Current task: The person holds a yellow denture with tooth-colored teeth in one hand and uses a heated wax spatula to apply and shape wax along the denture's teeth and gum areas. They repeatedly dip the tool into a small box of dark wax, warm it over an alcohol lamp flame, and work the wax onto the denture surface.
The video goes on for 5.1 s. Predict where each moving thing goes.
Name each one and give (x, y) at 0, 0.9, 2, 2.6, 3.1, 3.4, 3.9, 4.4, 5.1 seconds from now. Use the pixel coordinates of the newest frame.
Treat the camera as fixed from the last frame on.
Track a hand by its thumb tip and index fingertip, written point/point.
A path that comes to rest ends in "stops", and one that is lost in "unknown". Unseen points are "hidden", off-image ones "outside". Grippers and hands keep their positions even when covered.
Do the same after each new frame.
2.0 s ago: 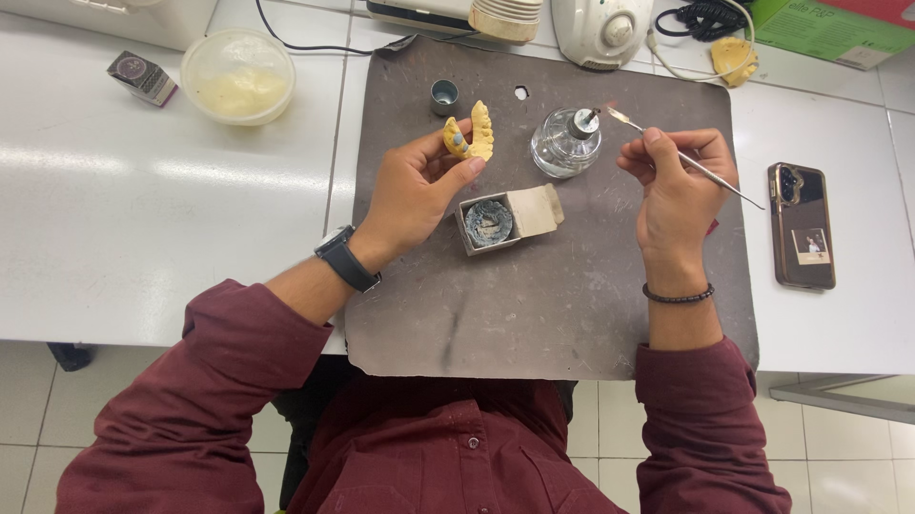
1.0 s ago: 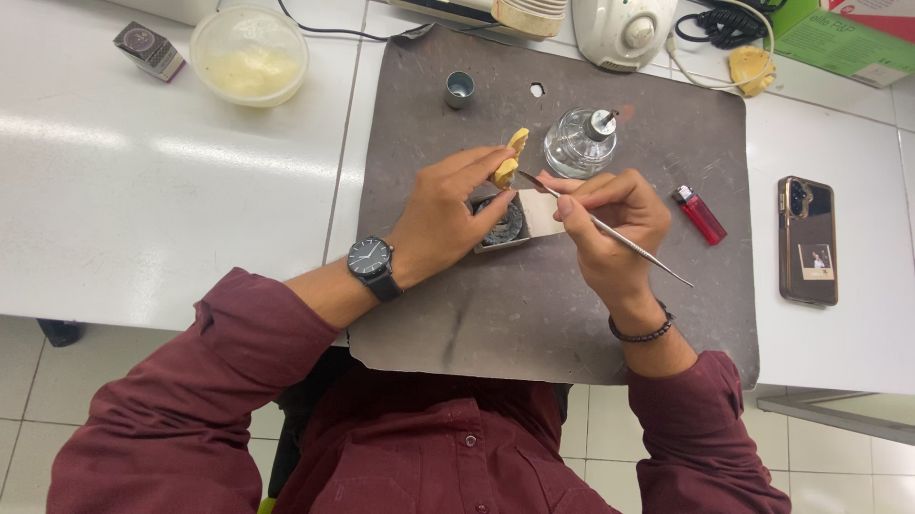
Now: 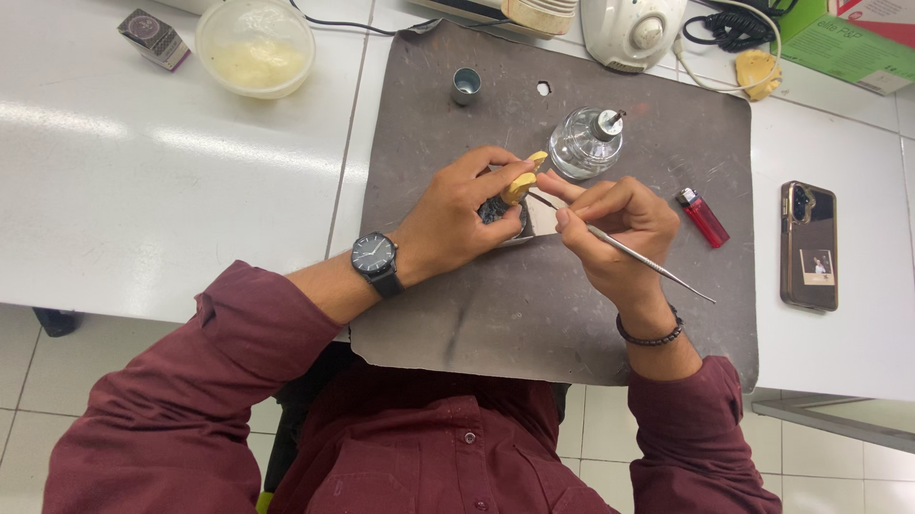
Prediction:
yellow denture model: (523, 180) (523, 178) (495, 146) (494, 145) (493, 141) (495, 142) (499, 146) (521, 178) (520, 178)
metal wax spatula: (619, 246) (617, 247) (657, 180) (656, 181) (596, 237) (575, 244) (621, 228) (623, 233) (614, 248)
left hand: (516, 213)/(536, 161) (517, 213)/(535, 160) (495, 180)/(500, 132) (495, 178)/(498, 132) (494, 173)/(496, 128) (495, 174)/(496, 127) (498, 180)/(502, 135) (511, 210)/(529, 163) (511, 209)/(528, 162)
right hand: (562, 207)/(581, 216) (559, 208)/(578, 217) (639, 148)/(651, 146) (637, 148)/(648, 149) (544, 222)/(560, 223) (530, 223)/(548, 228) (566, 207)/(576, 205) (568, 205)/(595, 206) (556, 212)/(577, 220)

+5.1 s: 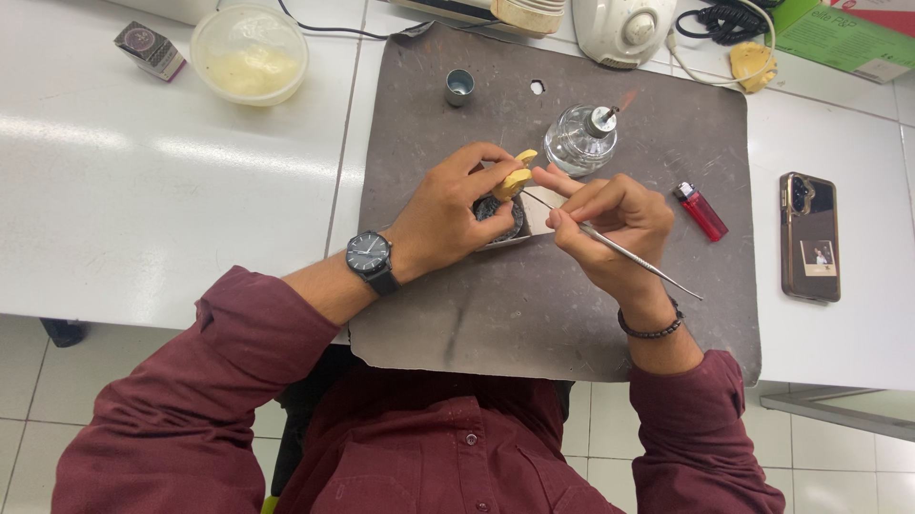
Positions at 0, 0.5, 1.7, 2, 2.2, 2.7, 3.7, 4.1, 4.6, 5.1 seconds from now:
yellow denture model: (516, 177) (516, 176) (515, 178) (514, 176) (514, 177) (514, 176) (514, 177) (505, 167) (493, 159) (493, 158)
metal wax spatula: (612, 244) (610, 245) (614, 245) (610, 246) (608, 244) (608, 244) (609, 247) (722, 222) (715, 223) (707, 225)
left hand: (508, 208)/(524, 161) (510, 210)/(524, 164) (508, 210)/(522, 162) (506, 209)/(521, 163) (507, 209)/(522, 163) (506, 210)/(521, 164) (508, 210)/(522, 162) (499, 197)/(509, 156) (489, 189)/(496, 149) (489, 187)/(497, 147)
right hand: (553, 210)/(574, 217) (550, 209)/(573, 216) (556, 208)/(577, 215) (552, 209)/(574, 218) (552, 210)/(573, 219) (552, 209)/(575, 217) (556, 210)/(577, 217) (740, 192)/(690, 174) outside/(787, 507) outside

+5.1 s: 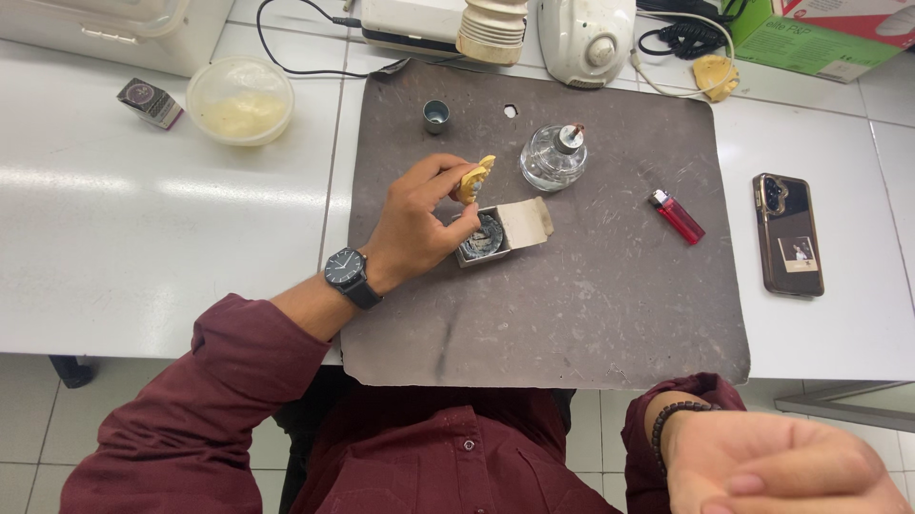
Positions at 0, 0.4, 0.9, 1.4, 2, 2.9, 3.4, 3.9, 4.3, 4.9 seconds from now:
yellow denture model: (475, 178) (475, 176) (467, 162) (460, 153) (461, 160) (456, 149) (460, 149) (495, 178) (503, 188) (504, 189)
metal wax spatula: (678, 229) (671, 230) (635, 180) (622, 184) (603, 197) (554, 245) (559, 244) (623, 216) (612, 235) (608, 239)
left hand: (473, 207)/(478, 168) (471, 202)/(474, 155) (452, 176)/(454, 126) (444, 161)/(444, 114) (444, 166)/(451, 124) (440, 155)/(441, 111) (444, 156)/(447, 112) (493, 207)/(499, 148) (495, 219)/(508, 163) (494, 219)/(509, 165)
right hand: outside/(721, 512) (697, 194)/(627, 174) (609, 145)/(626, 154) (602, 157)/(612, 158) (584, 169)/(588, 171) (518, 239)/(529, 235) (517, 234)/(531, 234) (570, 193)/(583, 194) (554, 199)/(572, 206) (548, 200)/(566, 210)

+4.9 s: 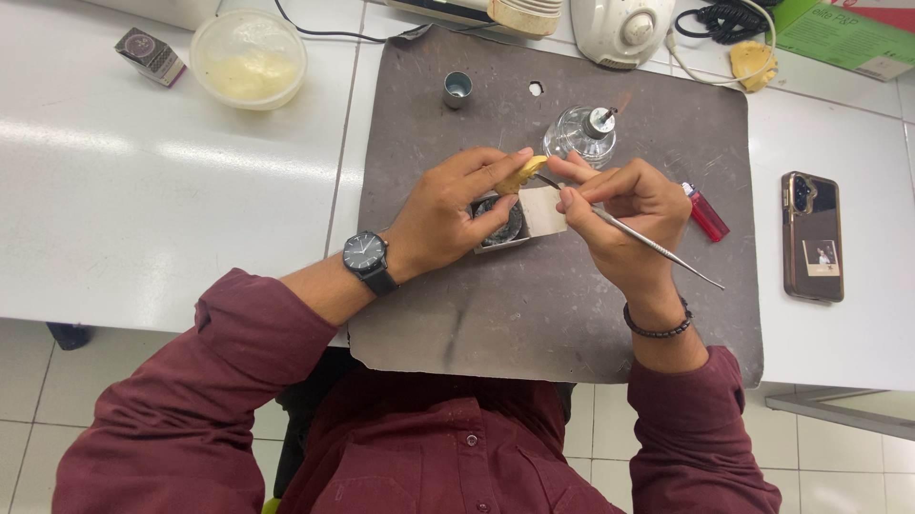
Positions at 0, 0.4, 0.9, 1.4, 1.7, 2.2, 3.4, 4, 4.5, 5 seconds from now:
yellow denture model: (523, 173) (523, 171) (524, 167) (512, 168) (511, 166) (516, 173) (517, 175) (517, 176) (517, 175) (506, 165)
metal wax spatula: (629, 231) (630, 230) (630, 229) (745, 179) (707, 154) (652, 202) (636, 220) (635, 219) (635, 219) (673, 178)
left hand: (510, 203)/(530, 147) (510, 203)/(531, 148) (509, 203)/(533, 153) (512, 200)/(521, 138) (510, 197)/(518, 135) (515, 205)/(524, 144) (516, 207)/(527, 146) (516, 207)/(529, 148) (514, 207)/(526, 147) (507, 195)/(514, 135)

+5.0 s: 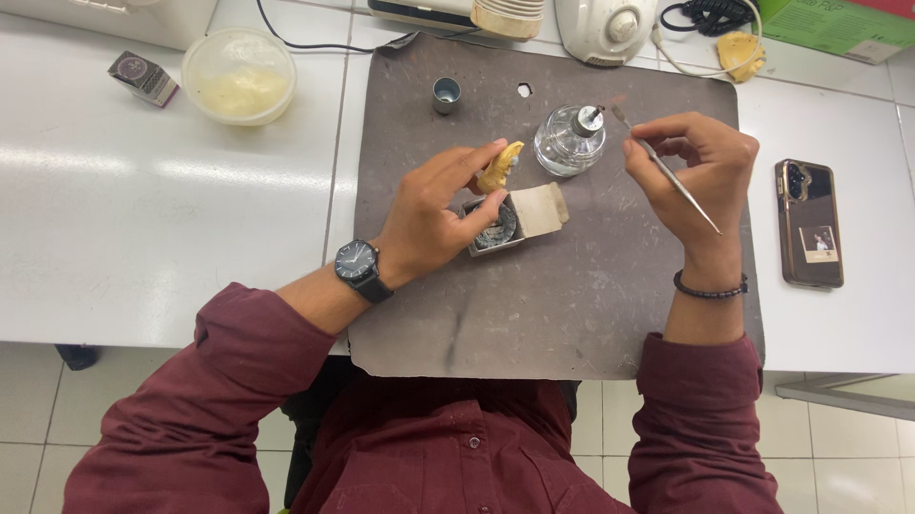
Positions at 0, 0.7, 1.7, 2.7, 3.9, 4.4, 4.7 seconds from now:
yellow denture model: (499, 167) (497, 164) (484, 146) (503, 174) stops
metal wax spatula: (666, 171) (647, 166) (564, 241) (616, 220) (609, 223) stops
left hand: (501, 197)/(505, 137) (497, 196)/(498, 136) (486, 175)/(482, 117) (501, 206)/(510, 149) stops
right hand: (632, 140)/(640, 138) (616, 135)/(628, 137) (523, 235)/(529, 225) (558, 189)/(576, 195) (550, 190)/(570, 196) stops

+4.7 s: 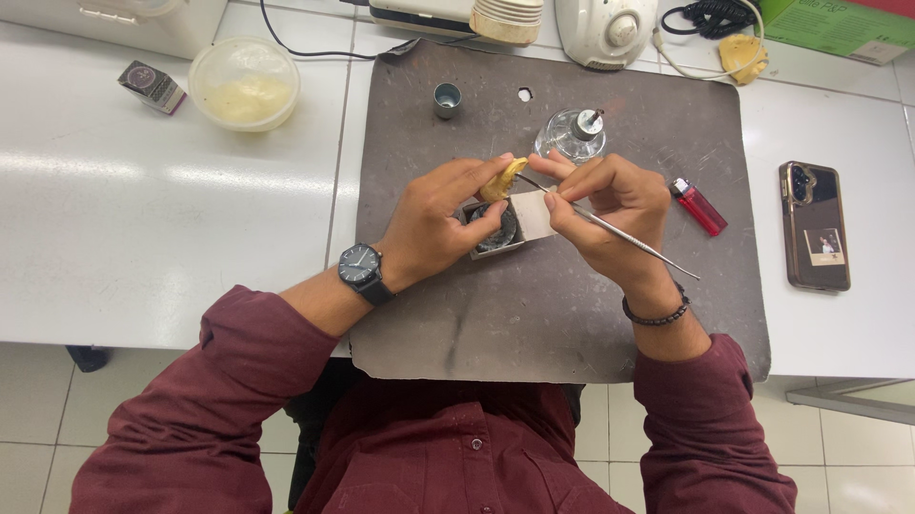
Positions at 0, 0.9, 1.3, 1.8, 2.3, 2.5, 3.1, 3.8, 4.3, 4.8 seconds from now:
yellow denture model: (502, 180) (503, 179) (497, 172) (485, 160) (486, 162) (484, 159) (485, 161) (499, 181) (498, 189) (498, 190)
metal wax spatula: (606, 226) (607, 227) (653, 185) (643, 175) (645, 175) (630, 217) (565, 246) (622, 215) (617, 221) (614, 222)
left hand: (501, 210)/(512, 152) (501, 210)/(511, 152) (496, 201)/(502, 142) (487, 187)/(489, 129) (487, 188)/(490, 132) (486, 184)/(488, 129) (487, 186)/(490, 131) (498, 209)/(512, 152) (499, 214)/(512, 157) (500, 216)/(511, 158)
right hand: (549, 193)/(568, 200) (548, 194)/(568, 199) (610, 144)/(626, 144) (613, 140)/(623, 141) (609, 140)/(622, 140) (568, 196)/(580, 193) (521, 242)/(535, 233) (558, 188)/(577, 192) (552, 192)/(571, 196) (549, 194)/(567, 198)

